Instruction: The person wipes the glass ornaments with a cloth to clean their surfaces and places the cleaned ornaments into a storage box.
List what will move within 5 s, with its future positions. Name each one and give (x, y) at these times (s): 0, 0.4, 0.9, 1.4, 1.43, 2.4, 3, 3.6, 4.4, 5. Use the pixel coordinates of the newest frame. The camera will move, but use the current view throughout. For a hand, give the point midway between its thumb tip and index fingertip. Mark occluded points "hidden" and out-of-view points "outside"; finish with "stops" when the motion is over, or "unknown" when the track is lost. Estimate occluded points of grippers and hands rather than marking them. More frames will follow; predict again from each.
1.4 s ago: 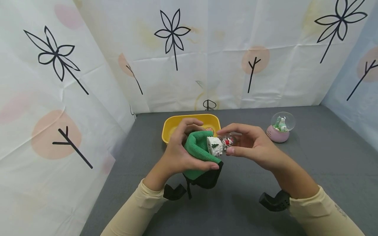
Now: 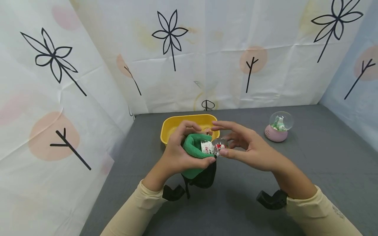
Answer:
green and black cleaning cloth: (197, 157) (197, 157) (198, 156) (196, 155) (196, 155) (198, 155) (194, 149) (178, 141) (154, 132) (148, 133)
small Santa snow globe with white base: (214, 147) (214, 147) (214, 146) (213, 145) (213, 145) (213, 141) (224, 130) (217, 131) (182, 123) (179, 134)
left hand: (206, 147) (204, 146) (205, 147) (203, 145) (203, 145) (203, 145) (197, 140) (179, 129) (152, 119) (147, 118)
right hand: (218, 141) (221, 151) (220, 145) (218, 144) (218, 145) (219, 143) (230, 127) (222, 127) (181, 118) (174, 131)

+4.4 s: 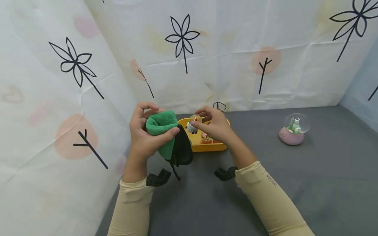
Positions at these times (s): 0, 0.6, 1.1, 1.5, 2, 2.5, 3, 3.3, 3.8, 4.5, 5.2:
green and black cleaning cloth: (168, 134) (162, 134) (163, 135) (166, 136) (174, 138) (174, 137) (176, 138) (177, 138) (179, 139) stops
small Santa snow globe with white base: (194, 125) (191, 135) (193, 138) (197, 139) stops
large snow globe with pink base: (294, 130) (294, 130) (294, 130) (294, 130) (294, 130) (294, 130) (294, 130) (295, 129) (296, 128) (296, 106) (258, 100)
left hand: (166, 121) (161, 120) (163, 121) (167, 121) (175, 123) (175, 122) (176, 123) (178, 124) stops
right hand: (193, 120) (186, 132) (191, 135) (203, 122) (275, 99) (315, 118) (303, 134) (300, 133) (296, 134) (297, 114) (256, 110)

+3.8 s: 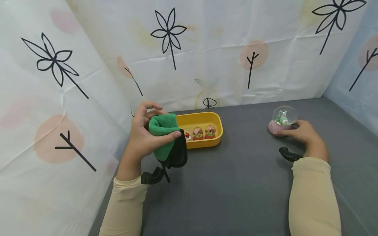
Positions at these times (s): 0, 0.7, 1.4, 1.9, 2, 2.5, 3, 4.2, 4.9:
large snow globe with pink base: (282, 121) (282, 99) (244, 94) (206, 118) (201, 121) (190, 121) (184, 124) (182, 125) (193, 116)
left hand: (168, 123) (168, 123) (168, 122) (174, 125) (175, 127) (172, 122) (165, 119) (150, 107) (153, 114)
right hand: (283, 127) (283, 107) (244, 105) (209, 124) (206, 126) (199, 122) (190, 127) (190, 126) (199, 119)

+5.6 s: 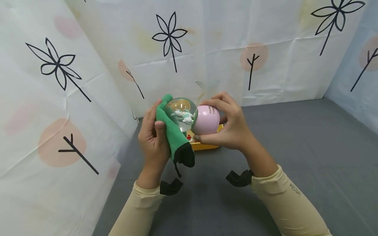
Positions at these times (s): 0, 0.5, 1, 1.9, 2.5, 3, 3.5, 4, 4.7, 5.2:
green and black cleaning cloth: (174, 132) (174, 130) (174, 132) (182, 136) (174, 133) (178, 134) stops
large snow globe with pink base: (193, 117) (190, 118) (190, 117) (198, 125) (186, 119) (190, 121) (190, 122) stops
left hand: (160, 110) (169, 114) (170, 113) (183, 118) (169, 113) (173, 114) stops
right hand: (197, 123) (196, 122) (198, 121) (203, 120) (198, 128) (200, 127) (200, 124) (200, 127) stops

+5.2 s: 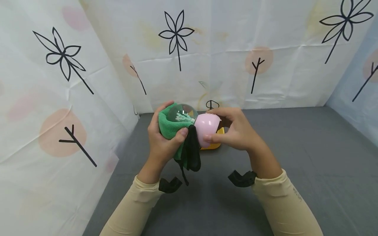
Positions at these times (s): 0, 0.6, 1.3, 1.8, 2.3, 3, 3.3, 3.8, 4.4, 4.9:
large snow globe with pink base: (194, 124) (196, 126) (225, 90) (233, 102) (229, 114) (213, 112) (202, 117) (198, 119) (196, 119) (194, 117)
right hand: (202, 129) (209, 127) (228, 96) (230, 90) (220, 104) (219, 107) (208, 116) (203, 119) (197, 118) (201, 115)

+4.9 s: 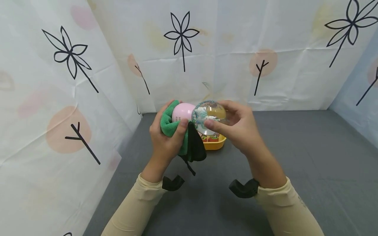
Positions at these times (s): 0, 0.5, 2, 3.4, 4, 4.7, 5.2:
green and black cleaning cloth: (180, 131) (177, 131) (174, 128) stops
large snow globe with pink base: (200, 117) (196, 120) (192, 119) (194, 122) stops
left hand: (180, 110) (177, 109) (172, 106) stops
right hand: (206, 115) (201, 122) (196, 118) (199, 125) (195, 125) (193, 132) (198, 130)

